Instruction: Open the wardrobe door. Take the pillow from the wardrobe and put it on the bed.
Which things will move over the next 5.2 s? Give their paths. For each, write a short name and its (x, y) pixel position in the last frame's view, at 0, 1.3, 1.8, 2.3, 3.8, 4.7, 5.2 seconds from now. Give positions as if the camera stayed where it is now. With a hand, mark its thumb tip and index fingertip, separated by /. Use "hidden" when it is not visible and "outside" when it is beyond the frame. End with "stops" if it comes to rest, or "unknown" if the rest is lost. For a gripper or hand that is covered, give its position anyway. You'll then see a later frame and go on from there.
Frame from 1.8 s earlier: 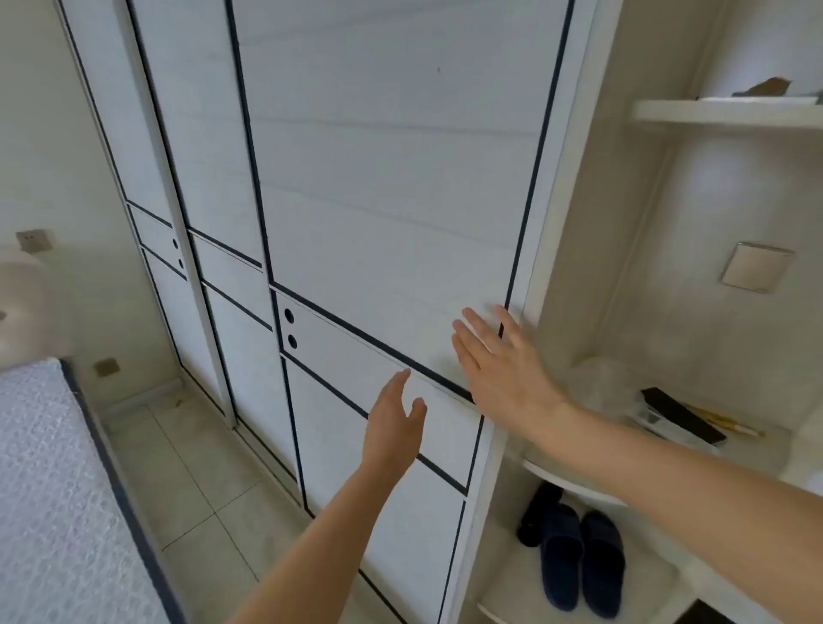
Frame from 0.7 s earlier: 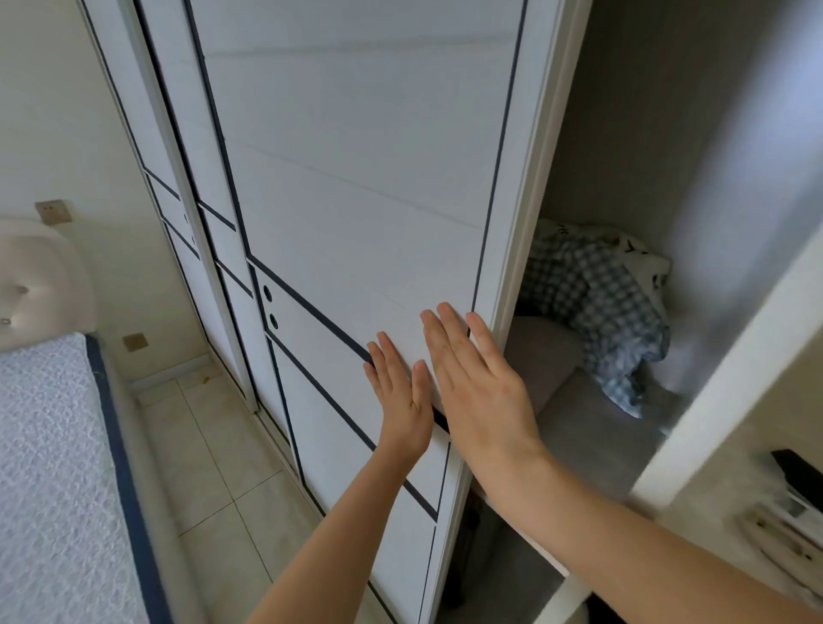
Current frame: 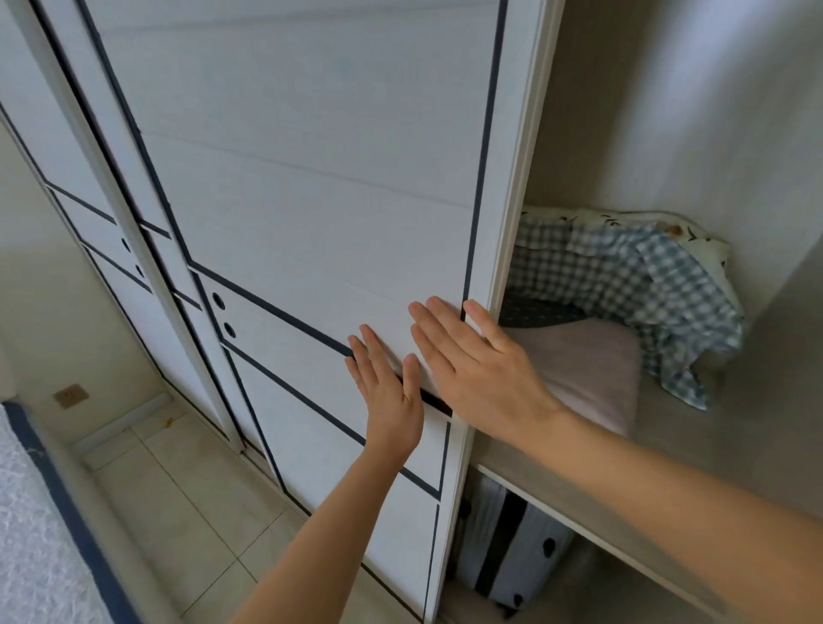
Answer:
white sliding wardrobe door: (334, 244) (212, 211) (206, 214) (222, 248) stops
pink pillow with grey quilted panel: (572, 360) (572, 360) (572, 360) (572, 360) (502, 375) (465, 385) (455, 448)
floral pillow with gingham ruffle: (624, 277) (624, 277) (624, 277) (624, 277) (569, 298) (587, 365) (587, 365)
left hand: (408, 356)/(365, 327) (263, 282)/(237, 264) (270, 287)/(248, 260) (329, 325)/(319, 292) (418, 319)/(380, 341) (410, 293)/(375, 294) (388, 375)/(394, 397)
right hand: (434, 352)/(420, 307) (275, 283)/(261, 251) (265, 278)/(254, 258) (436, 333)/(428, 312) (513, 304)/(520, 304) (497, 325)/(509, 347) (471, 397)/(475, 368)

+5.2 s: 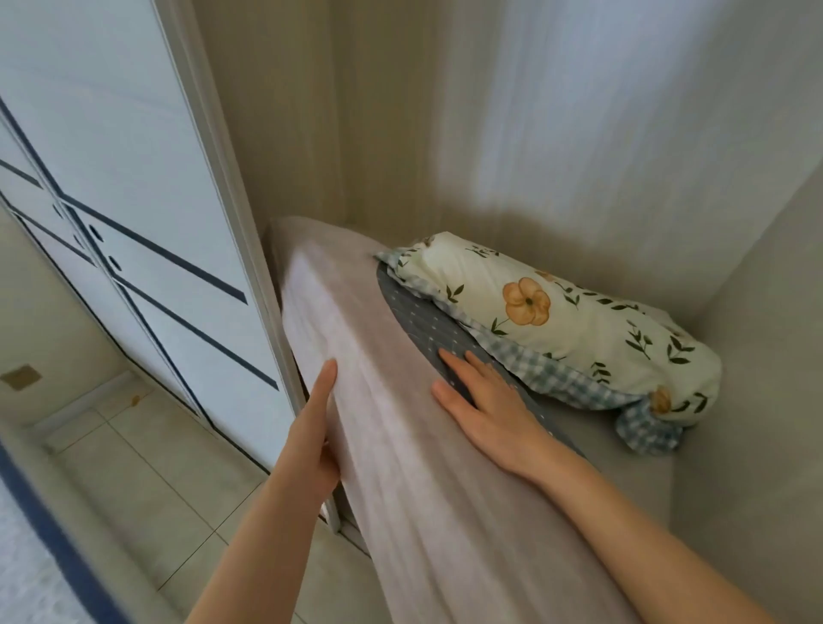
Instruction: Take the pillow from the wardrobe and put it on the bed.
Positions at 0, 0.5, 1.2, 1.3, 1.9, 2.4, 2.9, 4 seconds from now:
pink pillow with grey quilted panel: (418, 431) (494, 527) outside outside outside outside outside outside
left hand: (344, 359)/(356, 379) (438, 427)/(375, 385) outside outside outside outside outside outside
right hand: (433, 380)/(440, 347) (520, 432)/(490, 416) outside outside outside outside outside outside

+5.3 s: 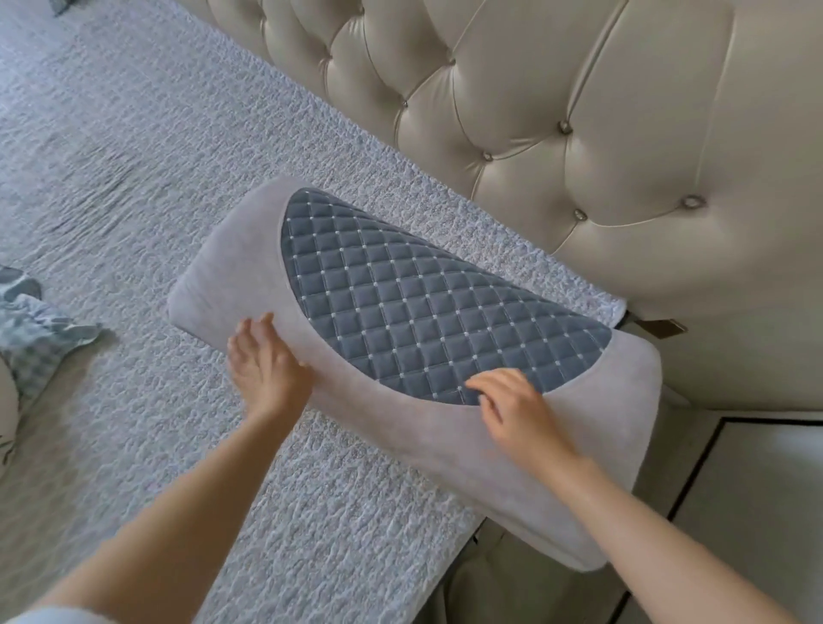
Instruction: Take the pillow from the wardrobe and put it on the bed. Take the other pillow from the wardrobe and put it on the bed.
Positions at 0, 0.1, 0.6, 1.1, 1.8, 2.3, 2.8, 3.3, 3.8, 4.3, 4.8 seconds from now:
pink pillow with grey quilted panel: (418, 367) (415, 364) (414, 356) (404, 351) (359, 232) (356, 256) (364, 239) (367, 242) (364, 262) stops
left hand: (295, 366)/(263, 317) (299, 337)/(288, 294) (316, 295)/(272, 275) (398, 346)/(390, 368) (332, 207)/(336, 222) (323, 264)/(256, 287) (322, 245)/(292, 251) (328, 261)/(304, 272) (350, 388)/(355, 371) outside outside
right hand: (491, 398)/(473, 385) (532, 393)/(521, 379) (573, 399)/(644, 404) (568, 397)/(651, 420) (517, 315)/(579, 326) (499, 302)/(546, 342) (491, 298)/(531, 319) (495, 297)/(531, 318) (485, 393)/(503, 374) outside unknown

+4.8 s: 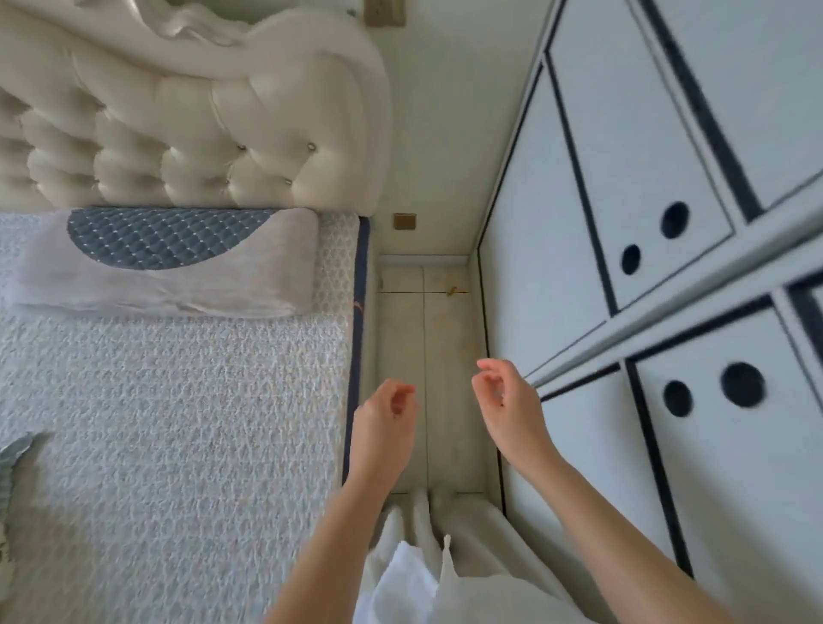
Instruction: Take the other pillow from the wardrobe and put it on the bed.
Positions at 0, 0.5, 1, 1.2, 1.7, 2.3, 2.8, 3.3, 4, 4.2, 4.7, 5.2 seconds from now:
left hand: (408, 396)/(418, 389) (520, 480)/(531, 482) outside outside unknown
right hand: (477, 376)/(477, 362) (587, 542)/(596, 519) outside outside unknown

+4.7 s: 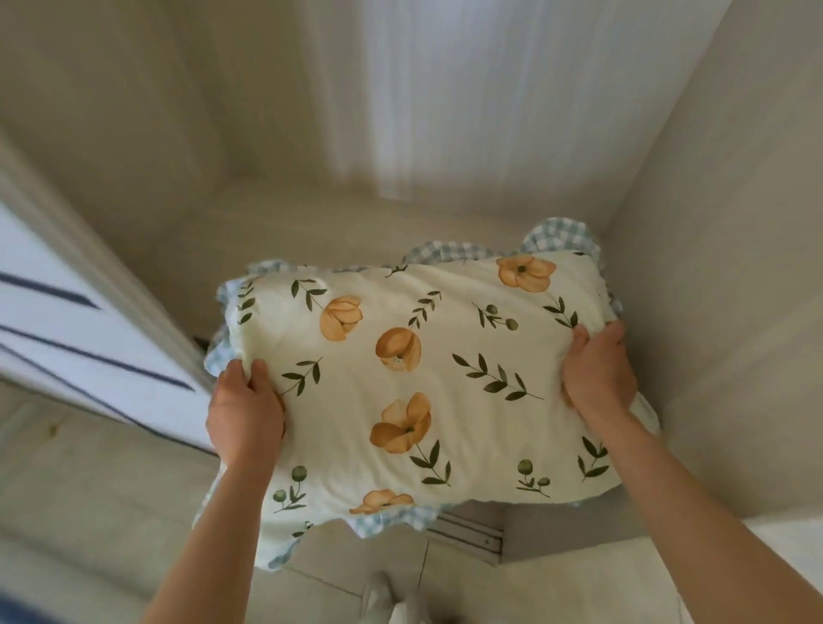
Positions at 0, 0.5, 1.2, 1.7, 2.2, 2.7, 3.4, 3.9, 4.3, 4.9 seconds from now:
floral pillow with gingham ruffle: (424, 386) (369, 483) outside outside (28, 613) outside outside outside outside outside
left hand: (249, 364)/(255, 386) outside outside outside outside outside outside outside outside outside
right hand: (584, 325)/(608, 330) (519, 390)/(519, 386) (236, 475)/(237, 476) (24, 513)/(35, 507) outside outside outside outside outside outside

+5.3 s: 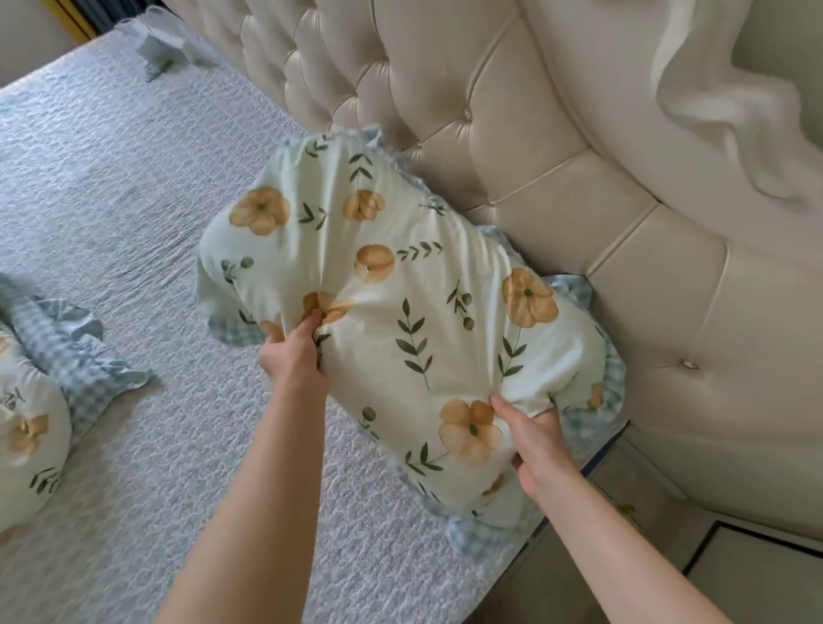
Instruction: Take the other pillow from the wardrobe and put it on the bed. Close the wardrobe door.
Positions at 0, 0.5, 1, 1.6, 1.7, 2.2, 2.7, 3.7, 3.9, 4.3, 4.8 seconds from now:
floral pillow with gingham ruffle: (405, 328) (408, 322) (410, 310) (421, 270) (421, 270) (421, 270) hidden hidden hidden hidden hidden
left hand: (326, 308)/(305, 320) (341, 286)/(301, 312) (347, 347)/(331, 337) outside outside outside unknown
right hand: (488, 398)/(502, 388) (481, 363)/(507, 383) (490, 388)/(523, 374) (362, 620)/(344, 563) outside outside unknown

